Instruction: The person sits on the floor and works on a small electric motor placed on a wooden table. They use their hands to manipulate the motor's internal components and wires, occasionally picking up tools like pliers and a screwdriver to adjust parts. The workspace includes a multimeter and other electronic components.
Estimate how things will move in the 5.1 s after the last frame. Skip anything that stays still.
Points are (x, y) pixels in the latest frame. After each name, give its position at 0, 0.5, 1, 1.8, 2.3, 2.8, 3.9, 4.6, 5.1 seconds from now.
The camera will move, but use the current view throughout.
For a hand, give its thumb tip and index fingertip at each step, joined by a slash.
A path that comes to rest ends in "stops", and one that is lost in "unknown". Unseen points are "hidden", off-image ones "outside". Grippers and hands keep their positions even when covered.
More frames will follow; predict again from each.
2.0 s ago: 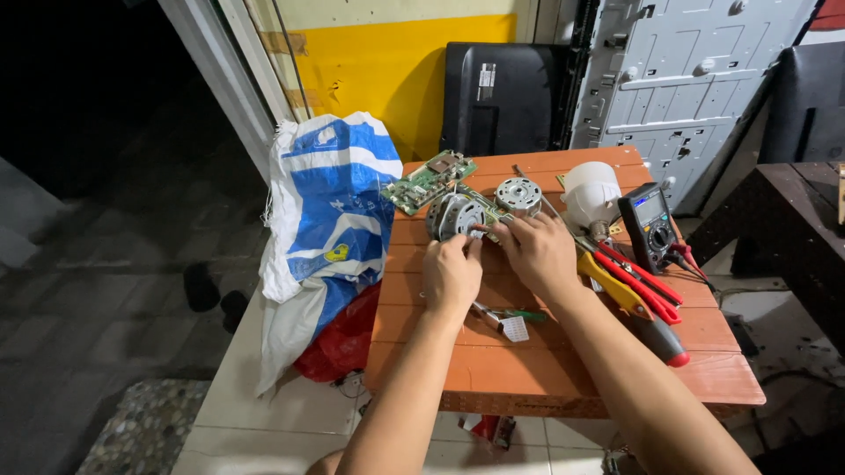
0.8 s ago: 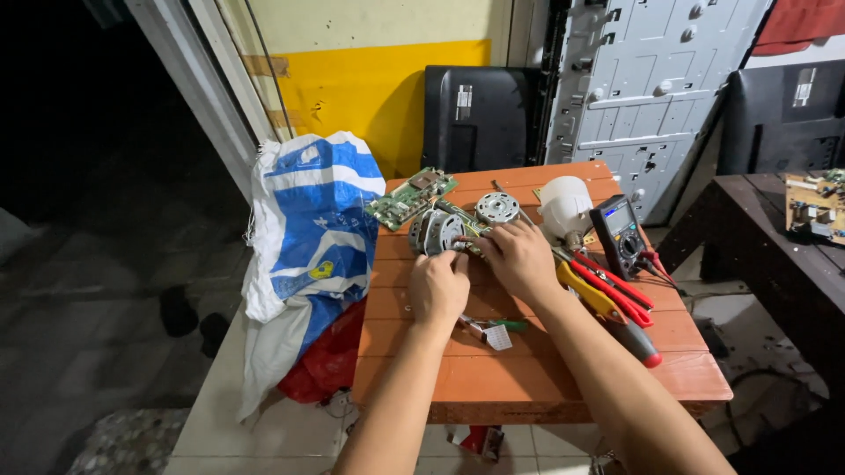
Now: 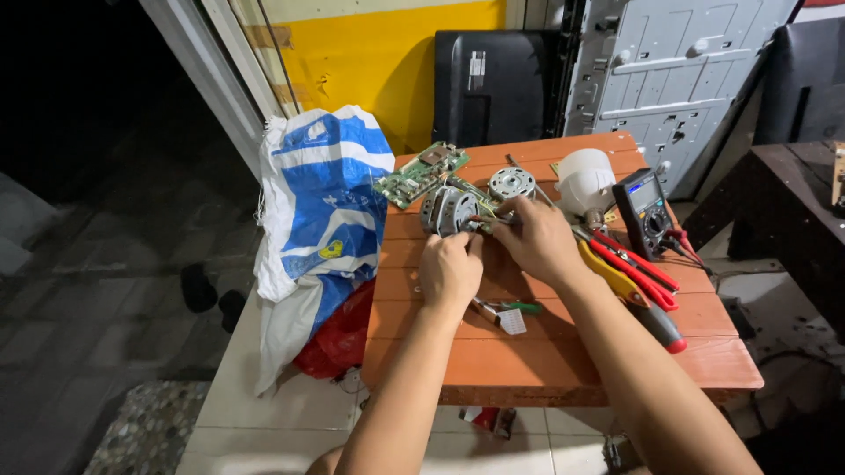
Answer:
right hand: (493, 224)/(503, 213) (495, 223)/(505, 215) (495, 224)/(505, 213) (497, 218)/(515, 233) (500, 220)/(514, 227) (496, 222)/(512, 223) (497, 222)/(510, 221) (499, 219)/(516, 233) (497, 221)/(520, 243)

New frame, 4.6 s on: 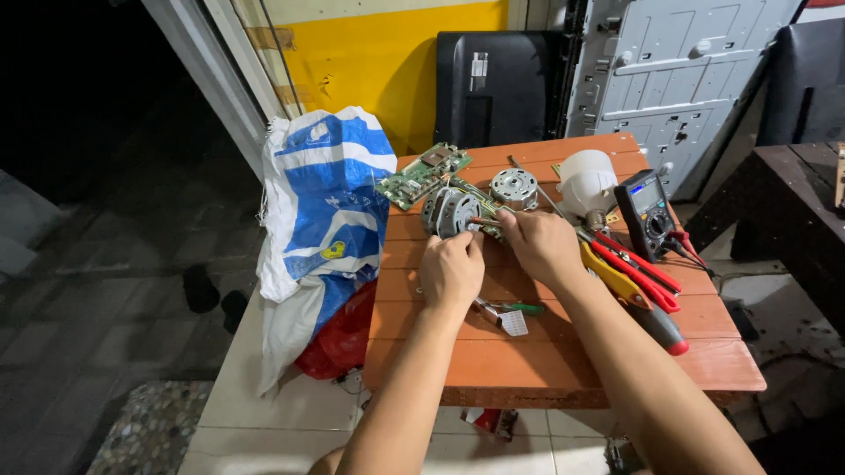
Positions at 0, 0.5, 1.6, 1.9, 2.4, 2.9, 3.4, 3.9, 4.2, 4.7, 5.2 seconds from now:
small silver electric motor with shaft and wires: (452, 212) (452, 212) (462, 202) (472, 214) (475, 212) (463, 209) (460, 215) (463, 223) (460, 222) (455, 215) (466, 221)
left hand: (480, 237)/(476, 246) (477, 236)/(474, 245) (482, 203)/(483, 185) (487, 215)/(487, 212) (480, 232)/(479, 230) (448, 188)/(433, 177) (476, 202)/(447, 186) (444, 193)/(447, 194) (434, 194)/(445, 193) (434, 182)/(448, 179) (456, 187)/(459, 178)
right hand: (501, 220)/(518, 235) (499, 222)/(522, 244) (502, 219)/(515, 236) (501, 224)/(514, 233) (502, 226)/(519, 232) (509, 224)/(507, 215) (495, 234)/(499, 225) (487, 236)/(494, 227) (486, 233)/(492, 225) (484, 226)/(487, 217) (486, 230)/(497, 219)

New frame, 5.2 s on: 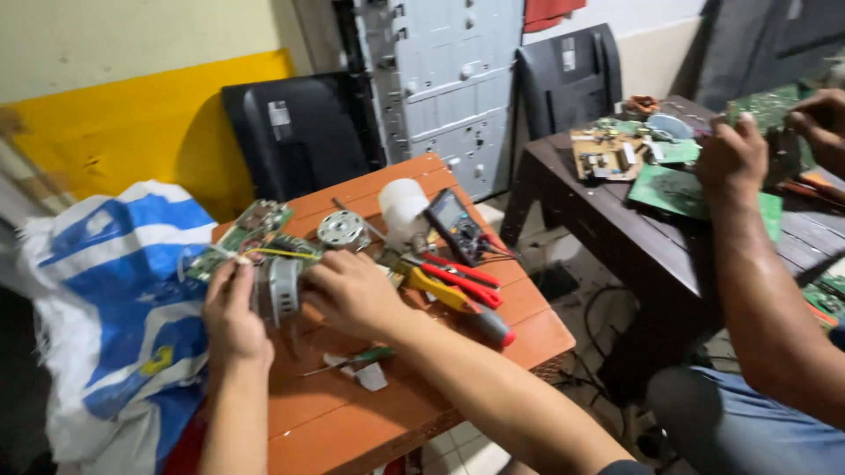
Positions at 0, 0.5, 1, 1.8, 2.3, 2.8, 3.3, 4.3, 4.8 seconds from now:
small silver electric motor with shaft and wires: (279, 290) (286, 283) (290, 284) (266, 292) (249, 298) (249, 299) (245, 302) (249, 285) (254, 284)
red-handled pliers: (456, 277) (456, 277) (456, 277) (456, 277) (456, 277) (405, 259) (405, 264) hidden hidden
left hand: (255, 259)/(258, 247) (261, 265)/(262, 256) (270, 267)/(269, 255) (239, 265)/(241, 262) (222, 272)/(235, 286) (214, 278)/(230, 290) (205, 281)/(219, 288) (217, 279)/(209, 274) (217, 277)/(210, 272)
right hand: (303, 293)/(312, 278) (303, 281)/(310, 273) (310, 277)/(313, 270) (327, 279)/(324, 267) (332, 299)/(347, 271) (416, 262)/(420, 256) (425, 278)/(425, 259) (307, 279)/(310, 275) (308, 289)/(305, 275)

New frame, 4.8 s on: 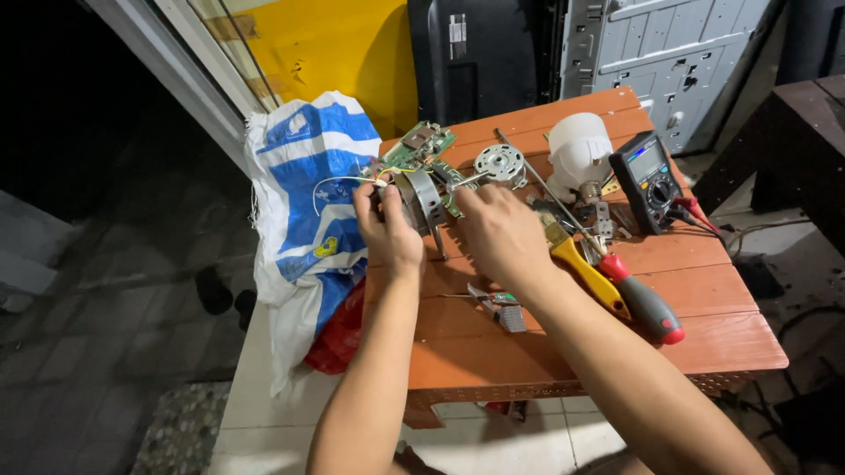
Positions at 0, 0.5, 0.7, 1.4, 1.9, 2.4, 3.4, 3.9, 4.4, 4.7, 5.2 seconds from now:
red-handled pliers: hidden (465, 213) (486, 197) (467, 213) (474, 213) (459, 195) (456, 192) (459, 186) (560, 214) (567, 219) (580, 217)
left hand: (389, 188)/(383, 181) (390, 188)/(385, 180) (390, 189)/(385, 180) (389, 187)/(385, 178) (385, 186)/(387, 178) (400, 184)/(396, 177) (383, 178)/(378, 186) (402, 180)/(395, 177) (392, 173)/(403, 178) (404, 172)/(418, 179) (398, 178)/(408, 183)
right hand: (466, 217)/(466, 203) (459, 226)/(461, 196) (470, 211)/(474, 183) (456, 221)/(458, 195) (459, 217)/(454, 187) (468, 204)/(462, 183) (461, 203)/(455, 186) (470, 195)/(464, 177) (463, 202)/(458, 192) (463, 198)/(458, 186) (482, 186)/(479, 175)

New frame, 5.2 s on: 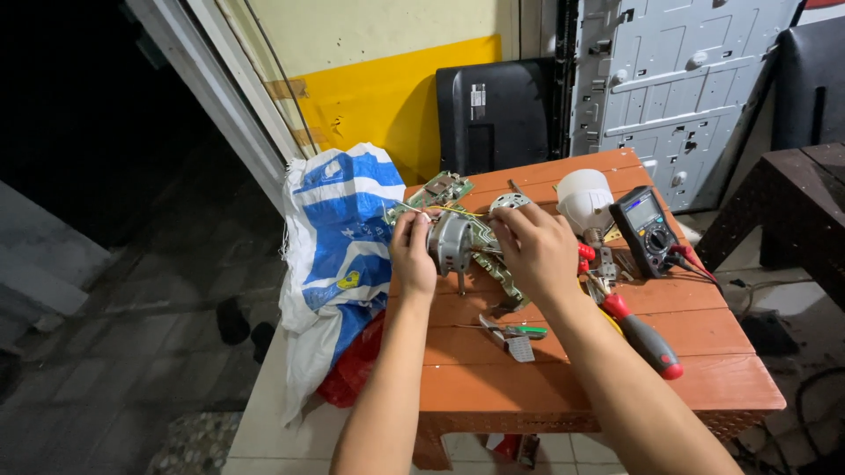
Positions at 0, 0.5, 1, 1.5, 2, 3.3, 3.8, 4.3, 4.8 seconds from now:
small silver electric motor with shaft and wires: (449, 244) (431, 248) (422, 241) (429, 243) (428, 245) (428, 240) (418, 236) (442, 232) (446, 232)
red-handled pliers: (582, 256) (539, 213) (550, 257) (556, 261) (551, 254) (543, 288) (479, 258) (498, 246) (555, 285)
left hand: (424, 216)/(432, 221) (401, 220)/(411, 223) (393, 228)/(402, 224) (399, 226)/(412, 220) (404, 226)/(412, 220) (393, 224)/(403, 226) (388, 230)/(403, 224) (431, 212)/(436, 218) (448, 215)/(429, 212)
right hand: (496, 226)/(494, 216) (519, 204)/(520, 193) (466, 249)/(468, 240) (466, 248)/(469, 240) (467, 247)/(465, 239) (457, 257)/(463, 246) (455, 256)/(469, 250) (480, 241)/(494, 232) (471, 245)/(479, 238)

